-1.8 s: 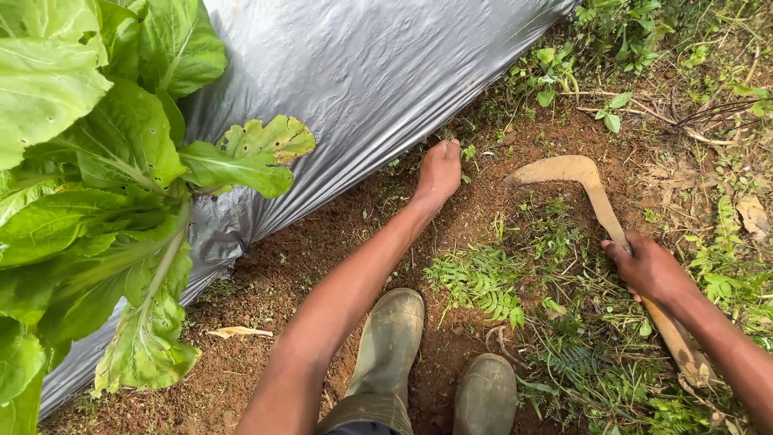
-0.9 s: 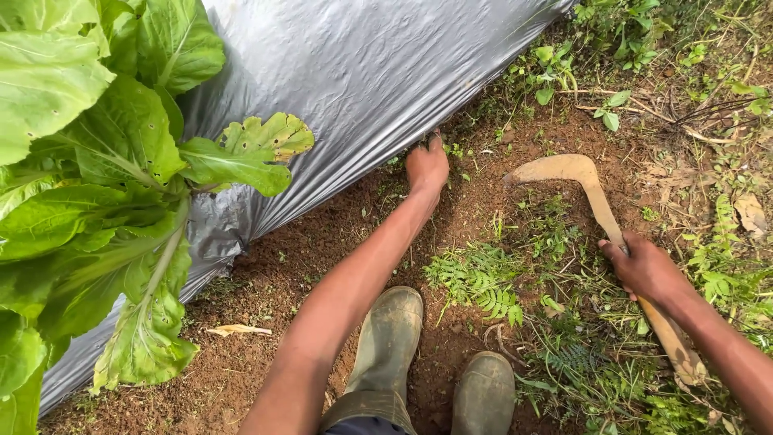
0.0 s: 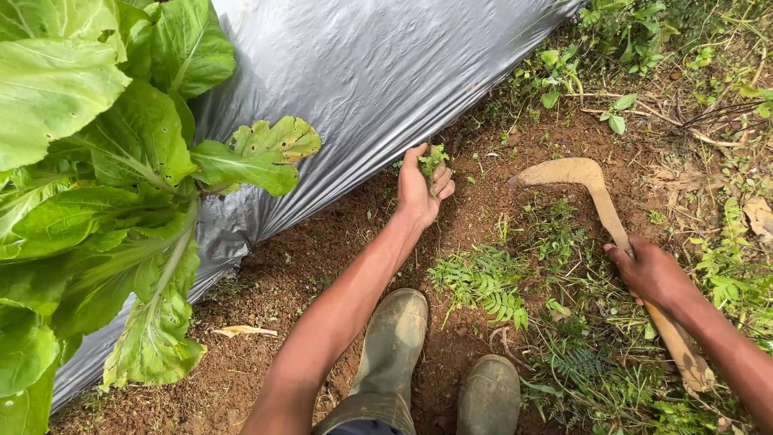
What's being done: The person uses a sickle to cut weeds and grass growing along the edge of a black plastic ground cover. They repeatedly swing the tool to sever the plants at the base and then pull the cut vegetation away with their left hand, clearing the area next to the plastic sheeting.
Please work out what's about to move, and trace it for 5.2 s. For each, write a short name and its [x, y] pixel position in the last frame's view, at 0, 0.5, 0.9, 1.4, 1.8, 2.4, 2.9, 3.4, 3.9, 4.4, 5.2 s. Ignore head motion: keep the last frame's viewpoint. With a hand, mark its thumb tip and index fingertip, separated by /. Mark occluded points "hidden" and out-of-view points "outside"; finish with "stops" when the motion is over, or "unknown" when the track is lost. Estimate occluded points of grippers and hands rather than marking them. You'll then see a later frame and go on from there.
sickle with wooden handle: [611, 220] [612, 220] [611, 222] [610, 219] [610, 221] [609, 221] [609, 222] [610, 223] [609, 223] [609, 222] [545, 227]
handful of small weeds: [432, 162] [443, 159] [440, 176] [438, 185] [497, 238] [444, 180] [463, 224] [441, 189] [448, 197] hidden hidden
left hand: [426, 147]/[432, 170] [431, 145]/[444, 148] [427, 157]/[430, 185] [427, 172]/[431, 183] [483, 250]/[493, 252] [431, 164]/[439, 172] [455, 199]/[448, 203] [425, 170]/[429, 185] [448, 194]/[444, 197] [522, 272]/[506, 222] [500, 287]/[493, 259]
right hand: [611, 250]/[627, 241] [611, 251]/[627, 243] [610, 251]/[627, 243] [606, 249]/[630, 241] [605, 249]/[616, 253] [605, 250]/[620, 252] [604, 250]/[615, 255] [604, 251]/[621, 248] [605, 252]/[615, 265] [605, 249]/[614, 262] [553, 239]/[554, 224]

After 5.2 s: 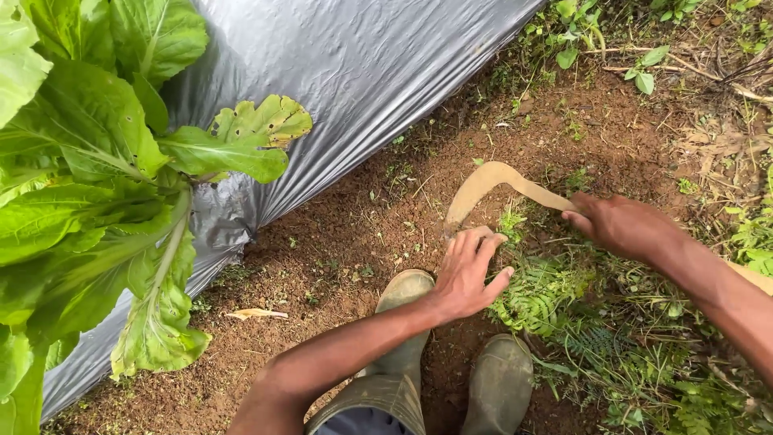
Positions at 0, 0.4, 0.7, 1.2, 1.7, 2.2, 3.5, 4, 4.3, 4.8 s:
sickle with wooden handle: [558, 203] [668, 189] [680, 174] [654, 239] [705, 200] [772, 154] [693, 125] [605, 142] [698, 138] [707, 131]
pile of cut weeds and ferns: [586, 308] [586, 308] [586, 308] [632, 318] [647, 320] [608, 307] stops
broad-leaved weed sprig: [571, 34] [571, 34] [571, 34] [571, 34] [571, 34] [571, 34] [581, 17] [580, 19] [574, 45] [579, 33]
left hand: [509, 268]/[502, 239] [440, 213]/[434, 186] [435, 209]/[440, 210] [567, 272]/[561, 211] [605, 306]/[617, 262] [564, 160]/[591, 136] [553, 35]/[563, 34] [552, 28]/[567, 26] [546, 42]/[565, 39] [548, 51]/[567, 46]
right hand: [567, 216]/[569, 199] [685, 218]/[688, 220] [690, 197]/[697, 214] [680, 253]/[678, 239] [762, 230]/[755, 216] [752, 194]/[749, 198] [629, 153]/[625, 146] [595, 177]/[592, 168] [639, 164]/[642, 152] [635, 155]/[629, 150]

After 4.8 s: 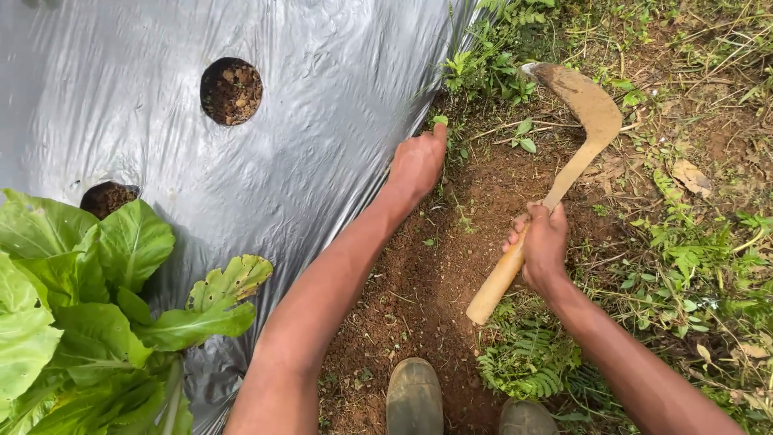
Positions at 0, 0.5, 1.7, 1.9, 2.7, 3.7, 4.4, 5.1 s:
sickle with wooden handle: [565, 179] [543, 182] [518, 219] [555, 193] [568, 197] [570, 200] [528, 191] [527, 210]
broad-leaved weed sprig: [449, 137] [448, 140] [445, 205] [461, 219] [503, 237] stops
left hand: [427, 160]/[441, 151] [425, 159]/[436, 150] [442, 219]/[445, 213] [452, 228]/[457, 225] [429, 138]/[427, 144] [432, 154]/[417, 139] [458, 188]/[441, 175] [455, 191]/[451, 186]
right hand: [525, 210]/[521, 206] [515, 218]/[510, 216] [526, 251]/[526, 240] [548, 225]/[542, 225] [557, 227]/[555, 229] [561, 227]/[557, 229] [519, 218]/[514, 220] [531, 235]/[528, 236]

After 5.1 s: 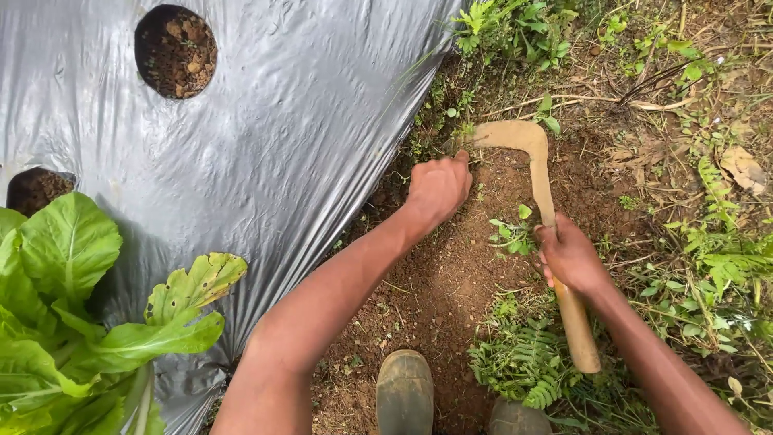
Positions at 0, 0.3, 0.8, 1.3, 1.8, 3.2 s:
sickle with wooden handle: [543, 202] [566, 239] [597, 185] [608, 286] [532, 237] outside
pile of cut weeds and ferns: [580, 341] [580, 341] [588, 350] [590, 349] [587, 357] [664, 384]
left hand: [461, 175]/[457, 167] [488, 223]/[487, 193] [507, 336]/[523, 295] [528, 353]/[543, 293] [534, 367]/[550, 314] [544, 315]/[532, 276]
right hand: [546, 232]/[540, 231] [574, 280]/[581, 263] [590, 220]/[586, 225] [670, 326]/[644, 289] [557, 261]/[558, 242] outside

